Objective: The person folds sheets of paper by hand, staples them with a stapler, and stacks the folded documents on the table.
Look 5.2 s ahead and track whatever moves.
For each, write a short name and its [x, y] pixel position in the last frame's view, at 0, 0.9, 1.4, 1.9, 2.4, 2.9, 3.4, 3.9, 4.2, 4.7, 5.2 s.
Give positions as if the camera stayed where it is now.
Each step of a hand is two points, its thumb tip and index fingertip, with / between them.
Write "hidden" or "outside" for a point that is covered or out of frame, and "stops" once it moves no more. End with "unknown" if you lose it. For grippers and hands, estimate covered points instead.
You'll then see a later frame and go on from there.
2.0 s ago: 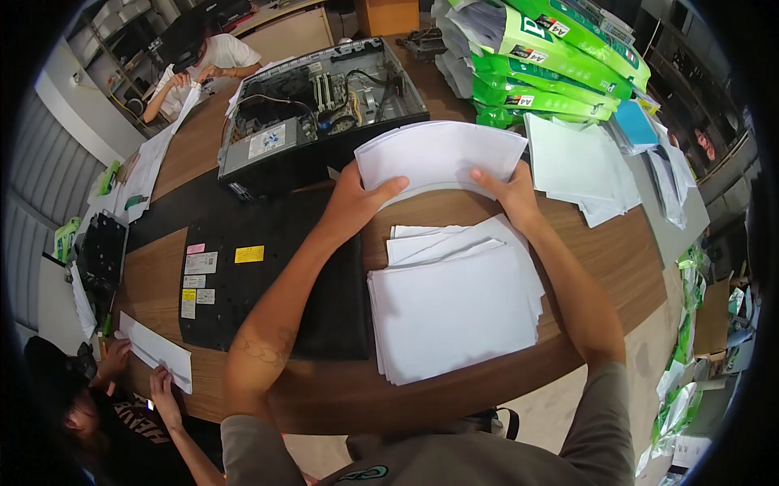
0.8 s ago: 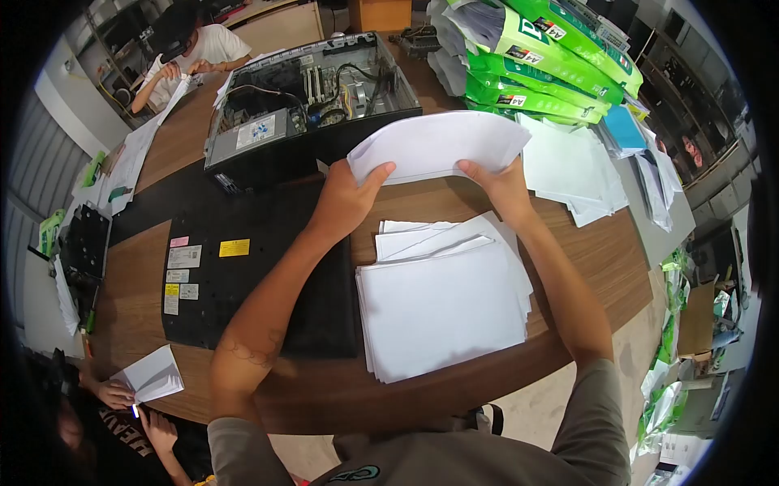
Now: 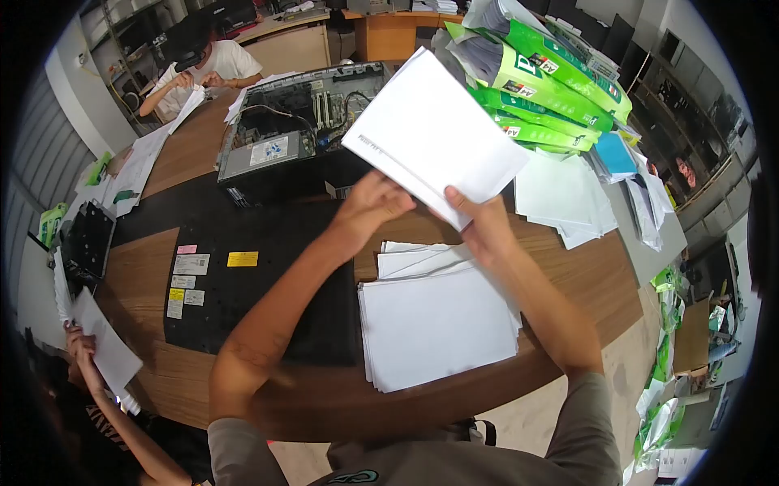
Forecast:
white paper sheaf with printed line: [436, 136] [424, 160] [428, 153] [437, 156] [409, 168] [424, 158] [410, 156] [408, 145] [414, 150] [398, 159] [335, 135]
left hand: [406, 190]/[406, 167] [397, 181]/[405, 181] [404, 186]/[403, 184] [400, 191]/[396, 190] [390, 192]/[393, 189] [397, 191]/[394, 191] [397, 193]/[390, 199] [415, 224]/[417, 197] [416, 243]/[418, 195] [412, 208]/[409, 197] [372, 168]/[370, 169]
right hand: [448, 190]/[456, 168] [427, 187]/[434, 175] [436, 185]/[439, 173] [437, 186]/[445, 169] [440, 192]/[437, 199] [448, 180]/[443, 179] [448, 180]/[441, 177] [459, 171]/[452, 162] [463, 171]/[455, 162] [457, 171]/[448, 167] [452, 194]/[458, 167]

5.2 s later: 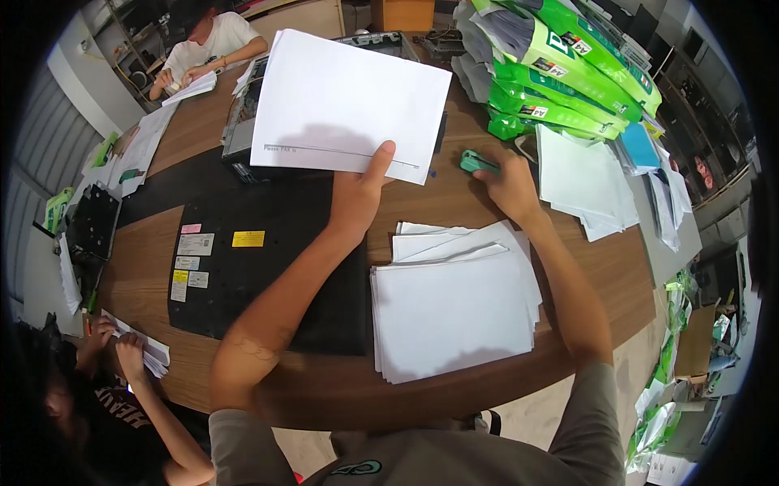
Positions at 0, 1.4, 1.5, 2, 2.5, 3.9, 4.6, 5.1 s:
white paper sheaf with printed line: [348, 107] [358, 113] [359, 113] [372, 111] [375, 115] [582, 178] stops
teal stapler: [478, 163] [439, 188] [441, 191] [436, 195] [436, 205] [477, 192] stops
left hand: [390, 144]/[387, 144] [398, 154]/[401, 151] [397, 153]/[402, 152] [420, 167]/[412, 177] [436, 192]/[425, 186] [445, 282]/[457, 247] [443, 282]/[446, 277] [448, 284]/[453, 277]
right hand: [474, 174]/[481, 146] [432, 205]/[437, 165] [434, 206]/[440, 168] [436, 208]/[438, 173] [432, 209]/[439, 176] [582, 227]/[601, 197] [534, 296]/[543, 258] [500, 316]/[511, 274]

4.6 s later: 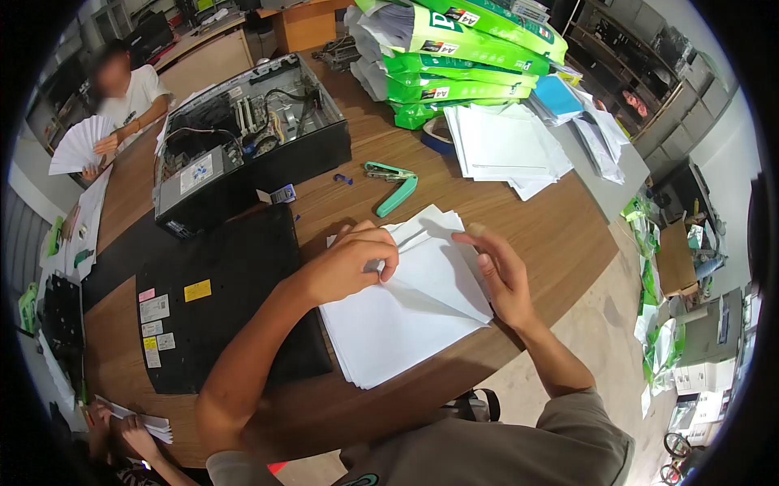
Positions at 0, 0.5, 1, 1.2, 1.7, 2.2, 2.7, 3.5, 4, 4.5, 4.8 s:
teal stapler: [394, 186] [394, 186] [394, 186] [394, 186] [394, 186] [394, 186] [394, 186] [394, 186] [394, 186] [394, 186] [428, 165]
blank white paper sheaf: [408, 306] [403, 307] [401, 314] [415, 304] [400, 315] [405, 314] [416, 307] [401, 313] [410, 303] [431, 279] [444, 255]
left hand: [381, 281]/[382, 276] [385, 281]/[387, 274] [384, 285]/[389, 280] [377, 285]/[399, 258] [388, 284]/[391, 283] [387, 286]/[388, 279] [377, 279]/[390, 275] [382, 286]/[394, 273] [387, 276]/[403, 238] [384, 217]/[375, 207] [415, 175]/[416, 162]
right hand: [472, 269]/[471, 230] [445, 298]/[441, 255] [448, 285]/[445, 250] [466, 270]/[473, 231] [448, 287]/[444, 254] [461, 273]/[460, 256] [458, 279]/[461, 263] [451, 282]/[447, 255] [479, 257]/[469, 207] [479, 253]/[475, 243] [497, 228]/[494, 220]

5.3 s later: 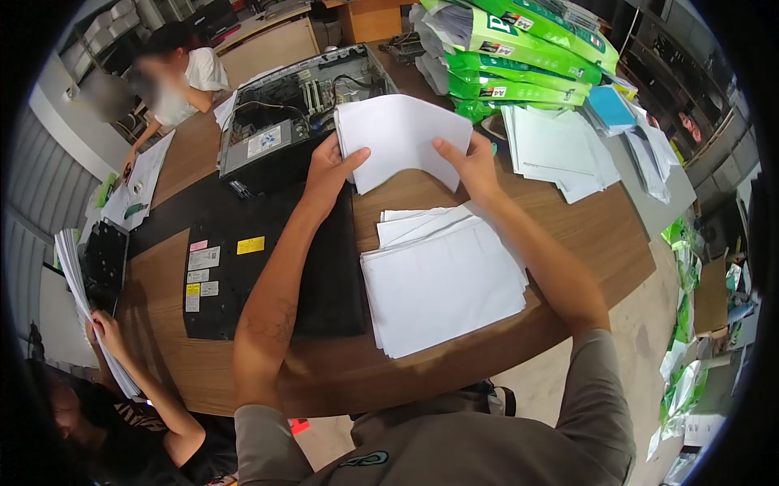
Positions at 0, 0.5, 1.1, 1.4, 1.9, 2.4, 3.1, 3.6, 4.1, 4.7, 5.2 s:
blank white paper sheaf: [402, 137] [405, 138] [404, 137] [410, 138] [407, 97] [397, 128] [383, 127] [407, 132] [415, 123] [438, 107] [444, 101]
left hand: [368, 151]/[366, 133] [382, 166]/[374, 151] [378, 172]/[364, 145] [377, 171]/[370, 163] [385, 159]/[381, 138] [375, 152]/[372, 140] [363, 138]/[372, 140] [394, 141]/[384, 132] [399, 147]/[384, 126] [372, 139]/[389, 142] [382, 144]/[395, 149]
right hand: [438, 140]/[439, 133] [430, 150]/[436, 140] [429, 154]/[439, 145] [435, 151]/[447, 141] [427, 142]/[433, 127] [423, 153]/[419, 135] [406, 162]/[406, 154] [423, 159]/[423, 148] [426, 149]/[428, 138] [440, 134]/[445, 126] [445, 131]/[448, 121]

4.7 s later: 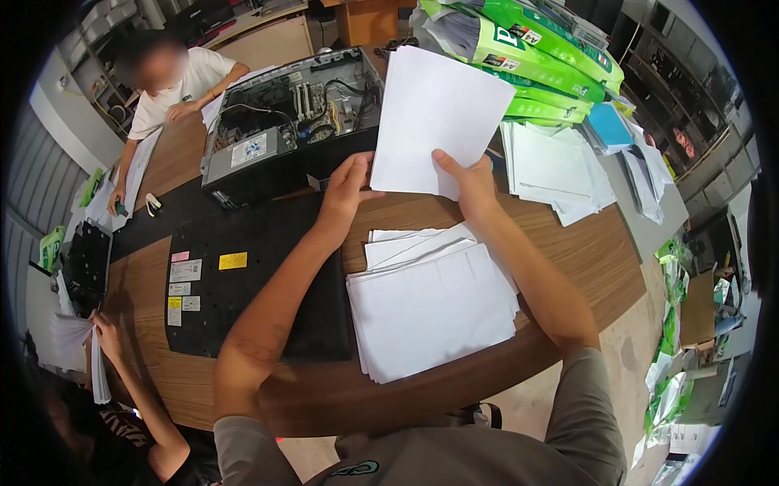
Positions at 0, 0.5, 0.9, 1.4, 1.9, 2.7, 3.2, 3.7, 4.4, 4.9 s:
blank white paper sheaf: [436, 123] [443, 117] [444, 119] [427, 130] [412, 137] [405, 137] [406, 139] [430, 118] [429, 120] [393, 133]
left hand: [363, 155]/[381, 158] [373, 161]/[387, 167] [385, 172]/[389, 169] [388, 179]/[385, 171] [398, 178]/[392, 164] [387, 172]/[385, 176] [389, 178]/[384, 175] [376, 169]/[384, 167] [368, 172]/[375, 164] [377, 167]/[374, 157]
right hand: [436, 152]/[442, 143] [442, 150]/[445, 138] [442, 150]/[445, 140] [432, 163]/[439, 148] [421, 167]/[424, 157] [419, 174]/[423, 164] [415, 185]/[422, 165] [425, 167]/[430, 150] [422, 166]/[427, 152] [415, 185]/[419, 164]

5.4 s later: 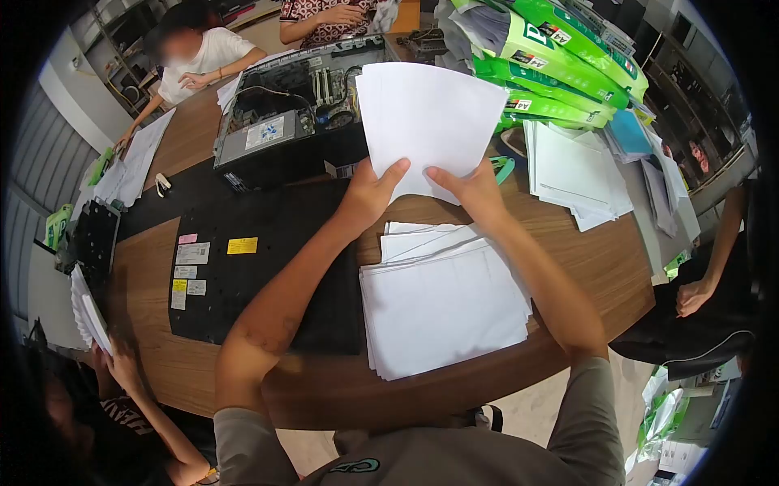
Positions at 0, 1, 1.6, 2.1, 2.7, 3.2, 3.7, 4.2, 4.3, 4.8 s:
teal stapler: [502, 168] [502, 168] [502, 168] [502, 168] [502, 168] [502, 168] [502, 168] [422, 175] [406, 182] [407, 180]
blank white paper sheaf: [427, 129] [426, 138] [438, 121] [431, 125] [427, 123] [424, 121] [349, 98] [309, 113] [305, 111] [321, 111]
left hand: [408, 158]/[411, 155] [400, 173]/[398, 155] [403, 184]/[407, 156] [405, 169]/[406, 172] [411, 190]/[406, 188] [415, 198]/[409, 193] [396, 165]/[395, 154] [374, 141]/[369, 135] [376, 143]/[370, 134] [395, 152]/[389, 140]
right hand: [431, 167]/[434, 155] [442, 175]/[450, 164] [445, 170]/[454, 156] [445, 175]/[446, 151] [451, 171]/[454, 147] [453, 168]/[461, 137] [496, 139]/[492, 109] [427, 200]/[420, 167] [410, 201]/[404, 163] [403, 201]/[413, 161]

